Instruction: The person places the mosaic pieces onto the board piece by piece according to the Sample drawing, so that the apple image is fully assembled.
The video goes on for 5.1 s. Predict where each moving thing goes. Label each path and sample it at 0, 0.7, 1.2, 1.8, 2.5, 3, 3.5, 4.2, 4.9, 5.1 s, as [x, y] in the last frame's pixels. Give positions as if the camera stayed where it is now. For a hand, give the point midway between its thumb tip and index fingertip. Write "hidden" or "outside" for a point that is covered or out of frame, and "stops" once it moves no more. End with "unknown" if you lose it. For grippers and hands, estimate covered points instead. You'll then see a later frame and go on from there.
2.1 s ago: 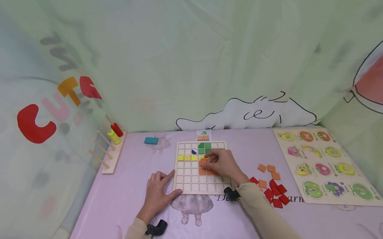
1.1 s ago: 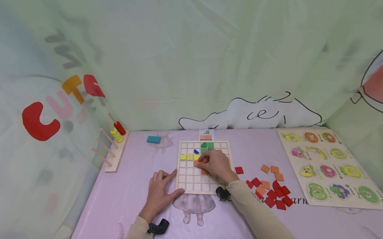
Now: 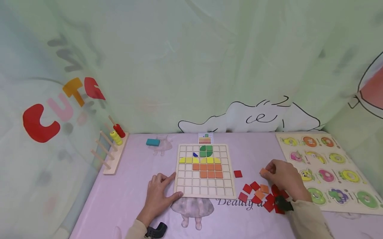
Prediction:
orange square tile: [264, 172] [215, 170] [198, 174] stops
orange square tile: [264, 189] [264, 189] [264, 189] [264, 189] [264, 189] [264, 189] [254, 167] [207, 159] [189, 167] [189, 167]
right hand: [272, 173] [224, 169] [207, 174] [205, 173] [257, 177] [269, 186] [260, 167] [217, 159] [199, 167] [198, 167]

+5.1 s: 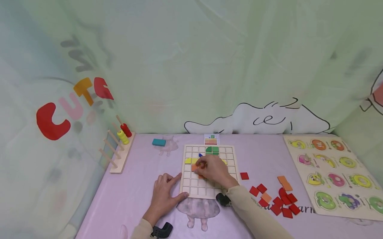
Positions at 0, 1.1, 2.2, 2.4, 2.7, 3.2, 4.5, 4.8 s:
orange square tile: [282, 179] hidden [274, 178] [270, 171] [250, 162] [209, 166] [194, 174] [194, 174]
right hand: [204, 168] [276, 169] [281, 176] [275, 172] [256, 161] [218, 166] [203, 175] [203, 175]

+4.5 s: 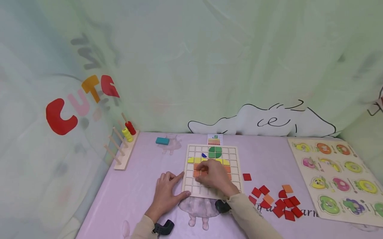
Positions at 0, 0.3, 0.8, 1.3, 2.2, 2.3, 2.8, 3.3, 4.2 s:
orange square tile: [269, 200] [269, 200] [269, 200] [271, 197] [243, 173] [234, 169] [200, 162] [191, 166] [190, 166]
right hand: [205, 175] [206, 175] [220, 180] [272, 195] [249, 174] [241, 169] [210, 163] [199, 166] [226, 163]

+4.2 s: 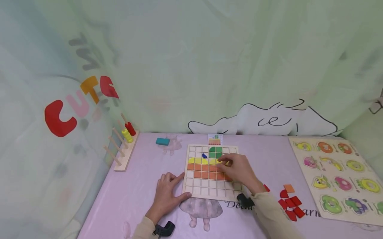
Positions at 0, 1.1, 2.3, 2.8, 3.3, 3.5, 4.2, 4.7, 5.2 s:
orange square tile: [289, 189] [289, 190] [250, 163] [200, 169] [190, 174] stops
red square tile: [248, 177] [248, 177] [248, 177] [248, 177] [248, 177] [248, 177] [248, 177] [248, 176] [239, 166]
right hand: [227, 163] [296, 189] [256, 163] [209, 171] [199, 174] [199, 173] [243, 170] [254, 179] [245, 166]

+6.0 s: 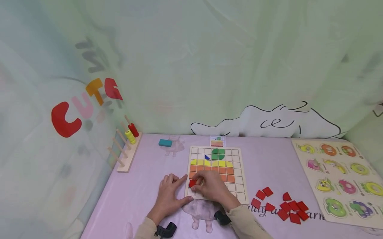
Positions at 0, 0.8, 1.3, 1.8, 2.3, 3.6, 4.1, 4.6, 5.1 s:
red square tile: [267, 191] [267, 191] [267, 191] [267, 191] [267, 191] [227, 170] [200, 183] stops
right hand: [201, 184] [202, 184] [203, 183] [215, 179] [269, 185] [235, 171] [208, 184] [209, 184] [235, 182]

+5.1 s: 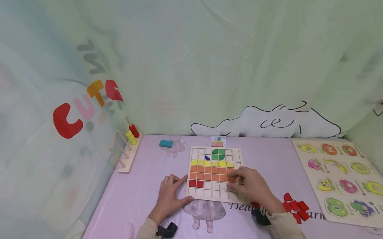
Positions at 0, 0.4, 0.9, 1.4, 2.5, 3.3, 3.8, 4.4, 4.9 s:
red square tile: [261, 195] [261, 195] [260, 195] [234, 178] [208, 185] stops
red square tile: [256, 205] [256, 205] [256, 205] [256, 205] [256, 205] [256, 205] [255, 198] [222, 181] [216, 185]
right hand: [235, 182] [267, 191] [268, 193] [241, 179] [218, 184] [262, 198] [262, 198] [230, 182] [225, 186]

